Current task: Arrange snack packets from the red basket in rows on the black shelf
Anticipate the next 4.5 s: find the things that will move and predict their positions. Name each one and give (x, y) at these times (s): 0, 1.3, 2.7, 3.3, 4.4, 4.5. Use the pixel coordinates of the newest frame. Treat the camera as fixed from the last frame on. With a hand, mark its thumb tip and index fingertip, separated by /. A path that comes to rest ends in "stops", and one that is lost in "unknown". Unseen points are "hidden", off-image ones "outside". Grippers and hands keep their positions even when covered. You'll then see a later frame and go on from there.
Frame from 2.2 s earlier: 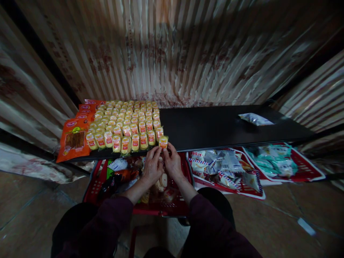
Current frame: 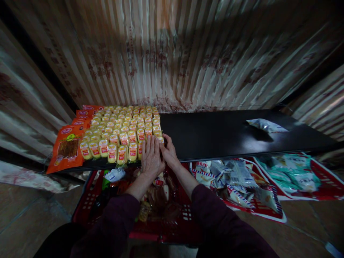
left hand: (162, 156)/(158, 139) (158, 152)/(155, 137) (154, 173)/(157, 159) (136, 173)/(137, 158) (123, 165)/(117, 152) (123, 165)/(117, 152)
right hand: (160, 141)/(162, 135) (161, 131)/(157, 129) (170, 145)/(168, 136) (145, 168)/(140, 156) (132, 159)/(132, 146) (132, 159)/(132, 146)

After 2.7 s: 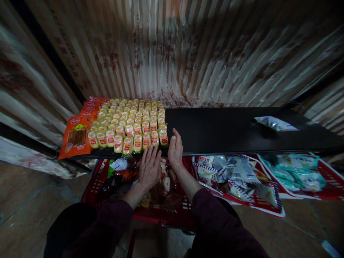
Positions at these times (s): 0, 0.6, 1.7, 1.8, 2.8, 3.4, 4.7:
left hand: (158, 164)/(161, 151) (141, 162)/(142, 148) (128, 155)/(123, 142) (129, 155)/(123, 142) (125, 150)/(124, 140) (127, 147)/(126, 139) (129, 148)/(128, 141)
right hand: (174, 137)/(173, 129) (150, 158)/(145, 147) (138, 150)/(138, 138) (137, 149)/(137, 138) (136, 147)/(134, 138) (136, 148)/(134, 138) (136, 150)/(135, 137)

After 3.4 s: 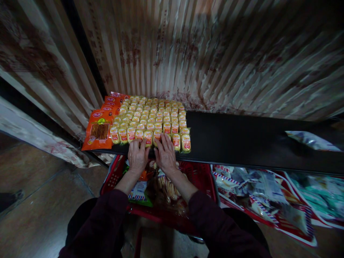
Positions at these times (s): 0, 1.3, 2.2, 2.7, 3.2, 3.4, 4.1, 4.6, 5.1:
left hand: (148, 147)/(146, 139) (150, 148)/(149, 141) (162, 156)/(164, 149) (162, 155)/(163, 149) (161, 155)/(165, 147) (162, 156)/(166, 147) (162, 157)/(167, 147) stops
right hand: (157, 149)/(154, 139) (158, 152)/(158, 139) (170, 163)/(170, 153) (168, 162)/(168, 151) (168, 159)/(167, 148) (167, 157)/(167, 145) (168, 156)/(165, 142) (182, 157)/(185, 143) (178, 148)/(188, 136)

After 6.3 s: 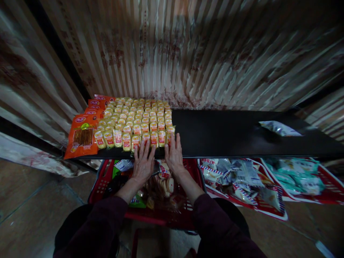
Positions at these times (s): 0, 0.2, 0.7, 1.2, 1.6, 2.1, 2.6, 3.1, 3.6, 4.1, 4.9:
right hand: (167, 145)/(172, 134) (168, 145)/(172, 134) (168, 144)/(174, 133) (167, 143)/(173, 132) (168, 143)/(175, 132) (178, 133)/(181, 126) (176, 112)/(177, 111) (174, 109)/(171, 107) (174, 109)/(170, 108) unknown

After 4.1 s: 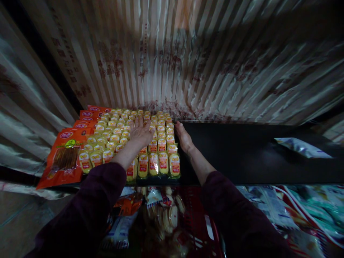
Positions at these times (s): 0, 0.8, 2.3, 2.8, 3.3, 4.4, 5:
small yellow snack packet with red label: hidden hidden (148, 256) (151, 249) (151, 220) (152, 221) (152, 215)
left hand: (154, 128)/(149, 120) (151, 151)/(147, 139) unknown

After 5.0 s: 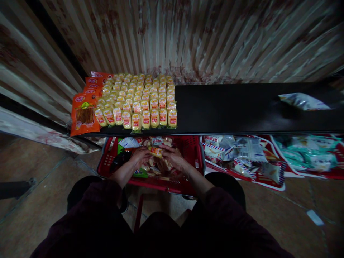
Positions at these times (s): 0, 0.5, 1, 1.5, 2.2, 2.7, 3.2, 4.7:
small yellow snack packet with red label: (156, 152) (156, 151) (157, 151) (159, 152) (160, 149) (159, 146) (161, 144) (157, 143)
left hand: (152, 151)/(150, 149) (154, 154)/(151, 152) (156, 157)/(154, 155) (159, 157)/(156, 155) (161, 156)/(157, 154) (162, 154)/(158, 153) (162, 153)/(157, 144) (156, 145)/(157, 143)
right hand: (161, 153)/(159, 147) (162, 149)/(162, 145) (164, 146)/(164, 145) (162, 147)/(162, 145) (163, 154)/(160, 141) (164, 152)/(161, 141) stops

